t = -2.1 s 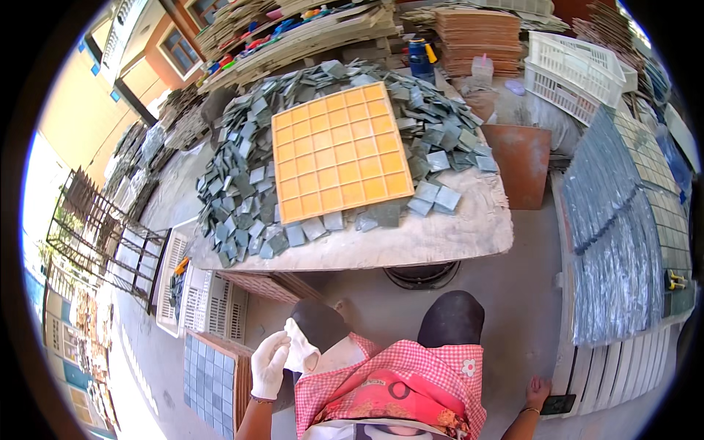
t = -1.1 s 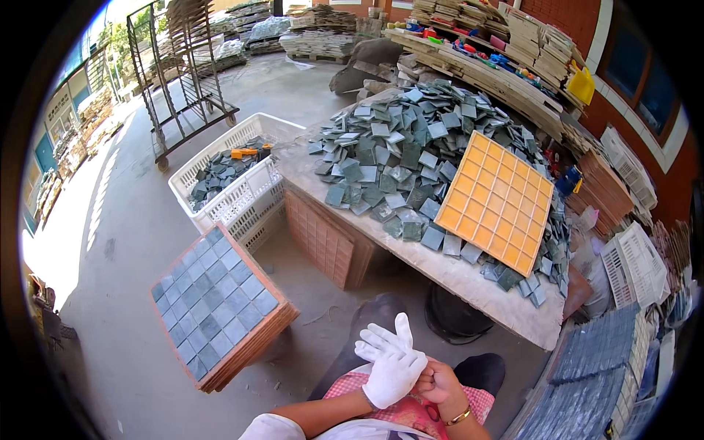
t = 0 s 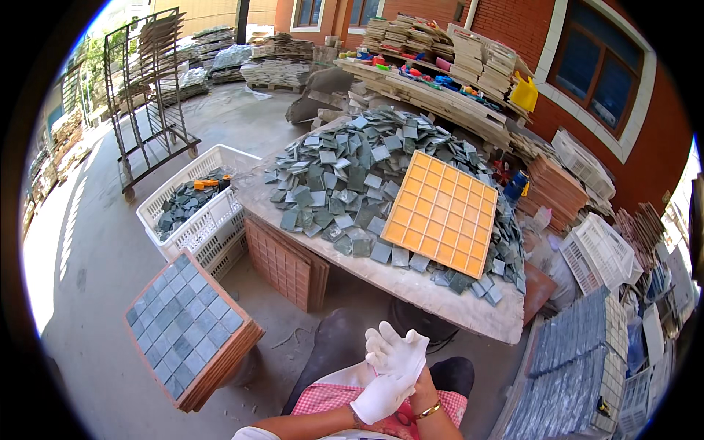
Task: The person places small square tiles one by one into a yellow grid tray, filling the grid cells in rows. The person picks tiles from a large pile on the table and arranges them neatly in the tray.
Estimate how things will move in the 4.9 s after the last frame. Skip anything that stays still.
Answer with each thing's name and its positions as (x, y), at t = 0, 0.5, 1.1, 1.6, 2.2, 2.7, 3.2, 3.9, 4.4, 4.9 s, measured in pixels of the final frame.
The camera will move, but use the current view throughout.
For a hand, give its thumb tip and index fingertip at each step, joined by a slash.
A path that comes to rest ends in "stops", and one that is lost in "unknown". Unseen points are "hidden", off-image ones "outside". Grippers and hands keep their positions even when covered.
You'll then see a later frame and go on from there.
left hand: (413, 388)/(414, 380) (404, 391)/(401, 386) (399, 397)/(396, 395) (387, 396)/(384, 391) (385, 390)/(380, 388) (389, 354)/(387, 345) (409, 385)/(401, 379) (402, 404)/(403, 404) (394, 376)/(402, 370) (395, 376)/(399, 377)
right hand: (420, 331)/(399, 333) (417, 331)/(405, 323) (398, 334)/(382, 320) (363, 347)/(360, 329) (364, 358)/(366, 335) (393, 340)/(361, 341) (431, 334)/(415, 324) (452, 335)/(431, 325) (438, 339)/(407, 327) (419, 387)/(393, 396)

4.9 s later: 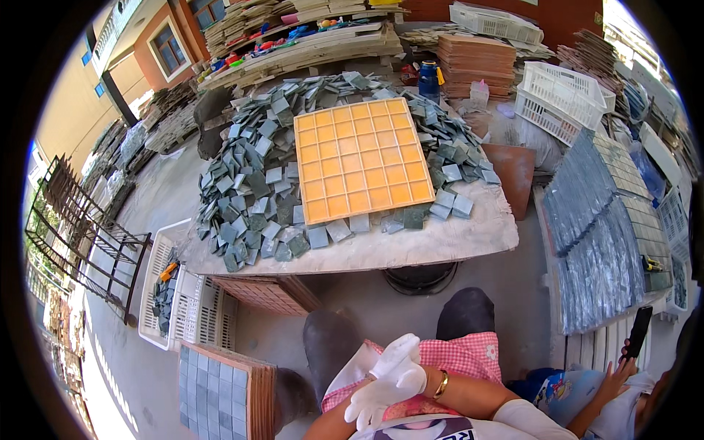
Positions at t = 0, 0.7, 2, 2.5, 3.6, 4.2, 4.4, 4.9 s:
yellow grid tray: (362, 159) (362, 159) (351, 165) (356, 178) (405, 308) stops
left hand: (403, 346)/(410, 344) (424, 334)/(415, 337) (298, 205)/(299, 206) (290, 198)/(296, 202) (334, 317)/(327, 321) (357, 200)/(337, 186) (355, 204)/(354, 187) (318, 180)/(295, 164)
right hand: (420, 357)/(382, 391) (419, 282)/(415, 277) (403, 183)/(419, 176) (422, 172)/(431, 177) (455, 278)/(468, 280) (374, 201)/(383, 187) (375, 214)/(378, 201) (351, 146)/(359, 122)

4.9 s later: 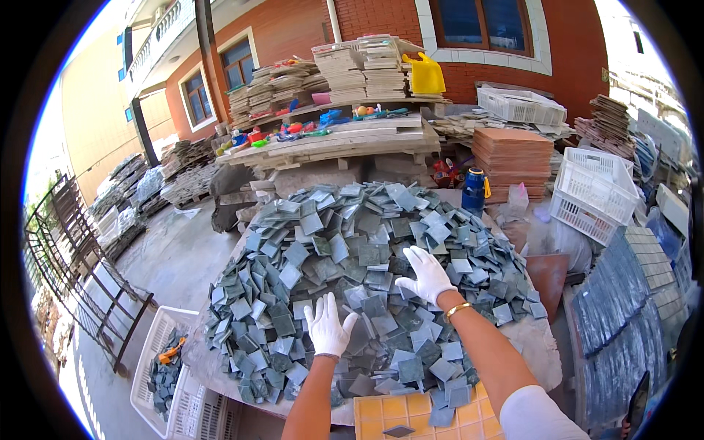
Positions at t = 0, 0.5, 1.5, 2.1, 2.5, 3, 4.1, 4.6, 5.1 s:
dark square tile: hidden hidden hidden hidden hidden hidden (449, 403) outside outside
left hand: (354, 314)/(328, 292) (383, 345)/(373, 319) (392, 385)/(390, 363) outside (434, 393)/(412, 369) outside outside outside outside
right hand: (395, 280)/(405, 249) (409, 337)/(416, 323) (409, 381)/(411, 354) outside (432, 384)/(433, 356) outside (455, 400)/(460, 393) outside outside

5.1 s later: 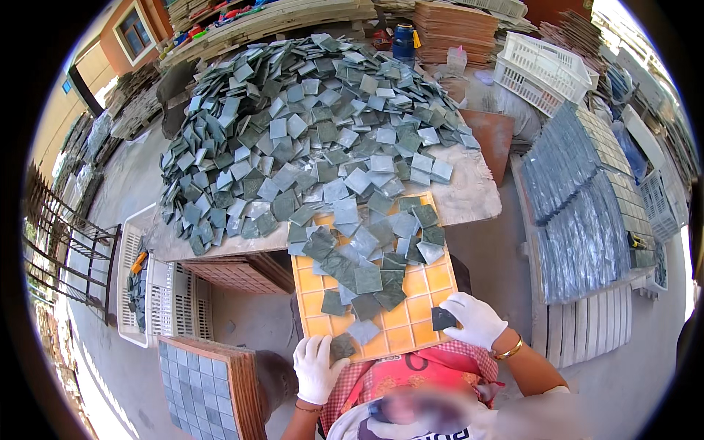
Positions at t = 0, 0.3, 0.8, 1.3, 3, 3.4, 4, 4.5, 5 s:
dark square tile: (443, 318) (457, 329) (450, 327) stops
gray-green square tile: (342, 346) (331, 351) (324, 351) stops
left hand: (344, 362)/(328, 339) (333, 367)/(321, 343) (327, 365)/(309, 340) (339, 367)/(326, 342) (341, 351)/(334, 342) (348, 366)/(334, 341) (334, 313)/(313, 284) (339, 368)/(317, 341) (335, 362)/(330, 339)
right hand: (447, 330)/(443, 307) (460, 340)/(456, 318) (450, 337)/(446, 317) (379, 313)/(363, 286) (323, 196)/(328, 174) (362, 146)/(367, 150) (365, 331)/(365, 320) (351, 364)/(348, 348) (380, 339)/(367, 320)

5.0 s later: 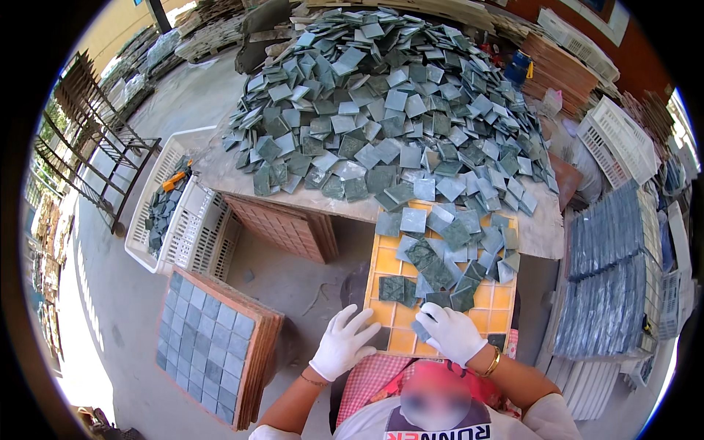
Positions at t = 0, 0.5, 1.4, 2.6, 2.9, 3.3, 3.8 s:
light blue square tile: (421, 329) (403, 341) stops
dark green square tile: (438, 300) (438, 300) (438, 300) (435, 311) (447, 343) (473, 346) hidden
dark green square tile: (462, 299) (462, 299) (462, 299) (447, 344) (453, 345) stops
left hand: (372, 351)/(378, 326) (368, 351)/(364, 329) (395, 359)/(397, 335) (423, 326)/(423, 294) (428, 359)/(440, 327) (453, 364)/(470, 334) (459, 362)/(465, 339)
right hand: (427, 339)/(423, 318) (406, 338)/(403, 328) (429, 355)/(432, 328) (449, 361)/(450, 338) (456, 306)/(469, 284) (475, 310)/(485, 288) (450, 313)/(462, 281)

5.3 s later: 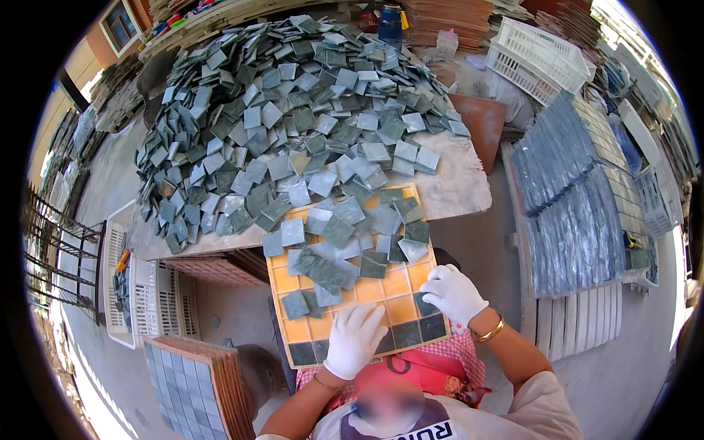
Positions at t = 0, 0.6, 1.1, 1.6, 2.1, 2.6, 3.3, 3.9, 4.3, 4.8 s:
dark green square tile: (373, 265) (382, 271) (400, 309) (402, 309) hidden hidden hidden hidden hidden hidden
dark green square tile: (417, 231) (417, 231) (418, 231) (413, 235) (392, 298) (375, 316) hidden hidden hidden hidden
gray square tile: hidden hidden hidden hidden hidden hidden (332, 321) (329, 346) hidden hidden
green square tile: hidden hidden hidden hidden hidden hidden (321, 299) (321, 299) (320, 300) (338, 280)
left hand: (383, 330)/(384, 307) (377, 286)/(379, 255) (398, 326)/(395, 296) (387, 317)/(383, 295) (359, 302)/(336, 272) (345, 303)/(325, 270) (332, 336)/(321, 305) (310, 343)/(319, 337) (325, 337)/(313, 318) (338, 335)/(328, 318)
right hand: (427, 297)/(426, 291) (431, 308)/(427, 293) (414, 261)/(419, 224) (413, 258)/(420, 225) (403, 306)/(392, 282) (394, 330)/(377, 311) (360, 315)/(350, 285) (369, 329)/(357, 307) (325, 314)/(325, 289) (345, 277)/(342, 263)

